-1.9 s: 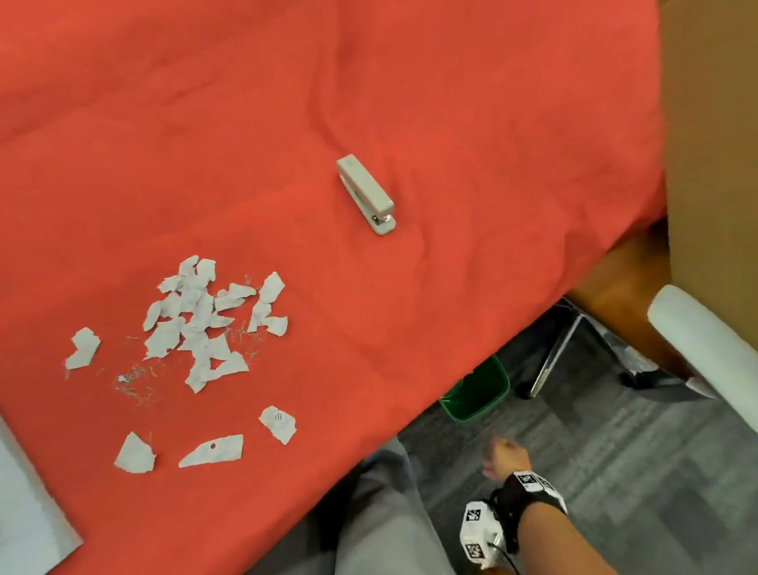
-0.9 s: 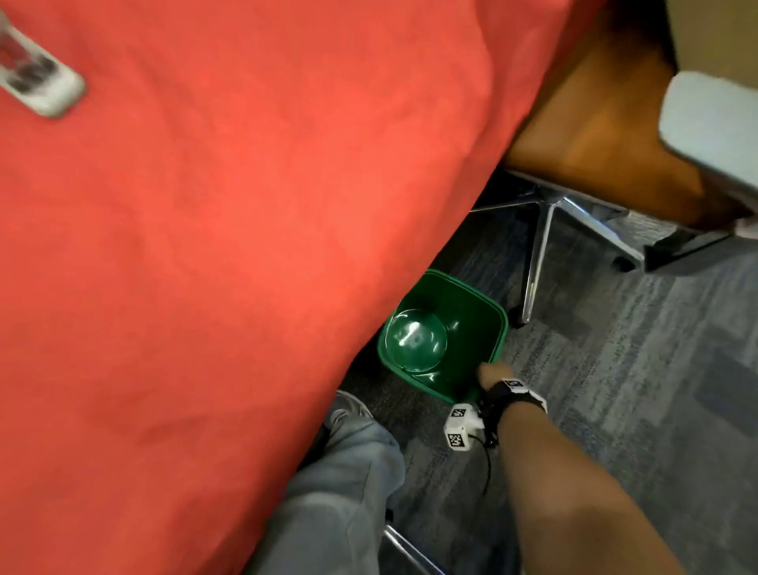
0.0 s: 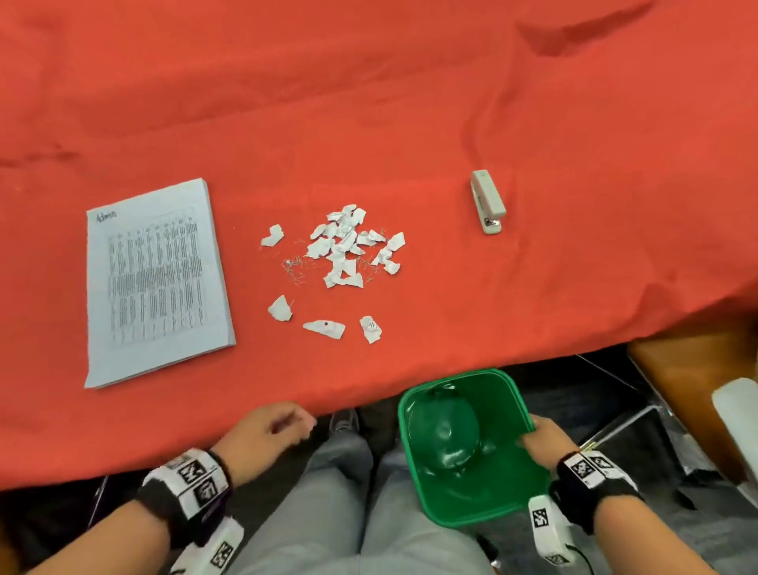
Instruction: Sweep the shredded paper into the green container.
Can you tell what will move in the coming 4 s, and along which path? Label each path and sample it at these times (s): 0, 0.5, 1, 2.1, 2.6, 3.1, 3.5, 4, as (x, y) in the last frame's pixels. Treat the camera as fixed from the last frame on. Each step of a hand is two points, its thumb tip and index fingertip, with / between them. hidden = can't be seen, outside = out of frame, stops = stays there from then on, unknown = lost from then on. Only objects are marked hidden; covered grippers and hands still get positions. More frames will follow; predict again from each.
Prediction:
green plastic container: (470, 446) (415, 433) (415, 429) (416, 432) (410, 428) (409, 427) (408, 428) (420, 433)
pile of white paper scraps: (346, 249) (346, 249) (346, 249) (346, 249) (351, 243) (345, 246) (354, 251) (337, 235)
left hand: (311, 426)/(316, 432) (366, 353)/(348, 302) (387, 392)/(408, 369) (413, 397)/(427, 357) (353, 279)/(356, 251) (374, 370)/(390, 354) (383, 292)/(390, 259) (403, 427)/(424, 401)
right hand: (523, 442)/(505, 435) (468, 433)/(455, 426) (455, 419)/(448, 410) (459, 426)/(446, 405) (470, 428)/(448, 409) (466, 425)/(447, 397) stops

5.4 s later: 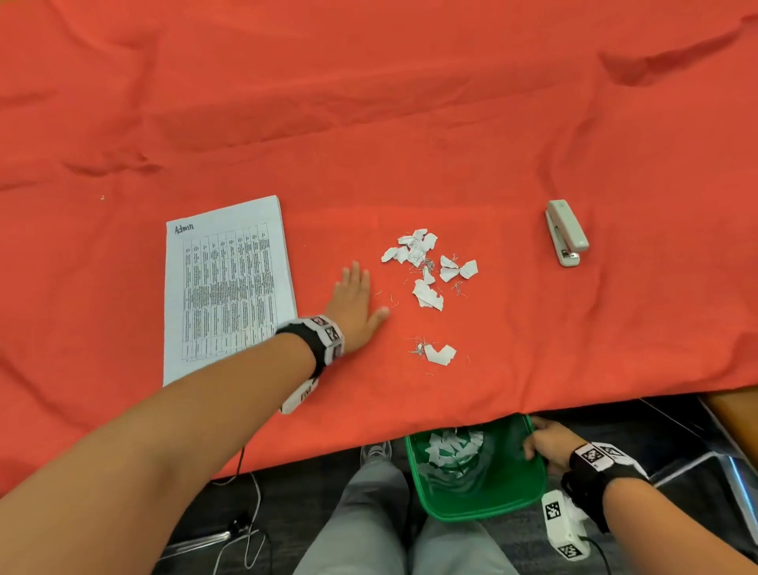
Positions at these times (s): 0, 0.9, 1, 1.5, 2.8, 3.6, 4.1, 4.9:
pile of white paper scraps: (426, 266) (453, 296) (449, 302) (455, 321) (488, 414) (465, 455) stops
bunch of loose metal staples: (420, 350) (420, 350) (420, 350) (420, 350) (470, 363) (453, 359) (467, 368) (519, 412)
left hand: (384, 307)/(360, 272) (446, 359)/(453, 336) (450, 317)/(449, 314) (451, 290)/(458, 263) (463, 391)/(480, 368) (456, 431)/(449, 371) (461, 417)/(455, 361) (442, 365)/(418, 319)
right hand: (535, 464)/(515, 444) (533, 463)/(516, 443) (536, 460)/(517, 440) (540, 461)/(520, 440) (542, 467)/(519, 428) (536, 469)/(512, 436) stops

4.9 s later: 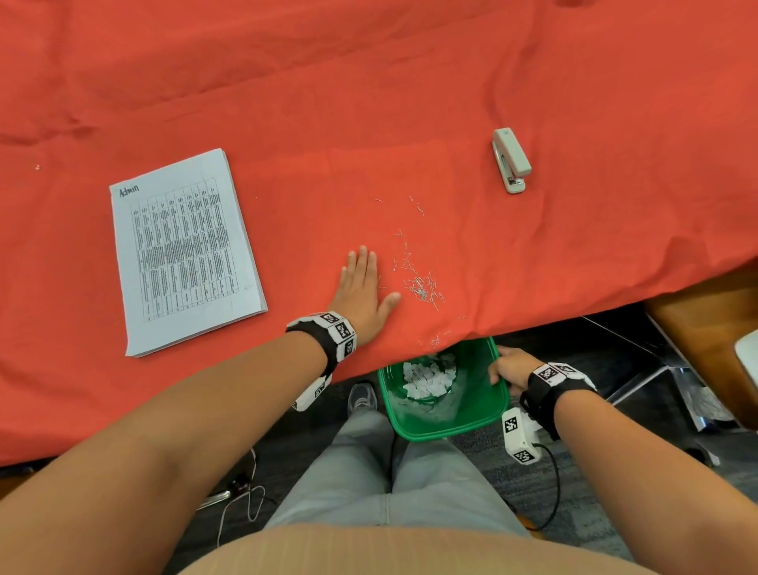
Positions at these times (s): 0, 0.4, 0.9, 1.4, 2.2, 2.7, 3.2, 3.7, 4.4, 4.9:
green plastic container: (443, 388) (462, 392) (444, 388) (468, 391) (449, 384) (451, 386) (451, 386) (455, 390) (452, 386) (464, 392)
pile of white paper scraps: (429, 377) (446, 385) (430, 378) (419, 364) (431, 376) (432, 376) (435, 374) (439, 372) (435, 370) hidden
bunch of loose metal staples: (423, 287) (423, 287) (448, 297) hidden hidden hidden hidden hidden hidden hidden
left hand: (398, 295)/(373, 256) (451, 406)/(458, 352) (433, 307)/(415, 260) (455, 416)/(467, 376) (438, 322)/(439, 279) (455, 306)/(432, 256) (432, 260)/(430, 228) (437, 253)/(430, 208) (457, 312)/(456, 259) (483, 362)/(486, 309)
right hand: (496, 386)/(475, 361) (497, 385)/(476, 362) (499, 386)/(477, 364) (501, 383)/(481, 364) (502, 379)/(482, 359) (502, 384)/(486, 357) (506, 381)/(488, 358) (508, 379)/(493, 358) (503, 374)/(491, 350) (506, 377)/(492, 350)

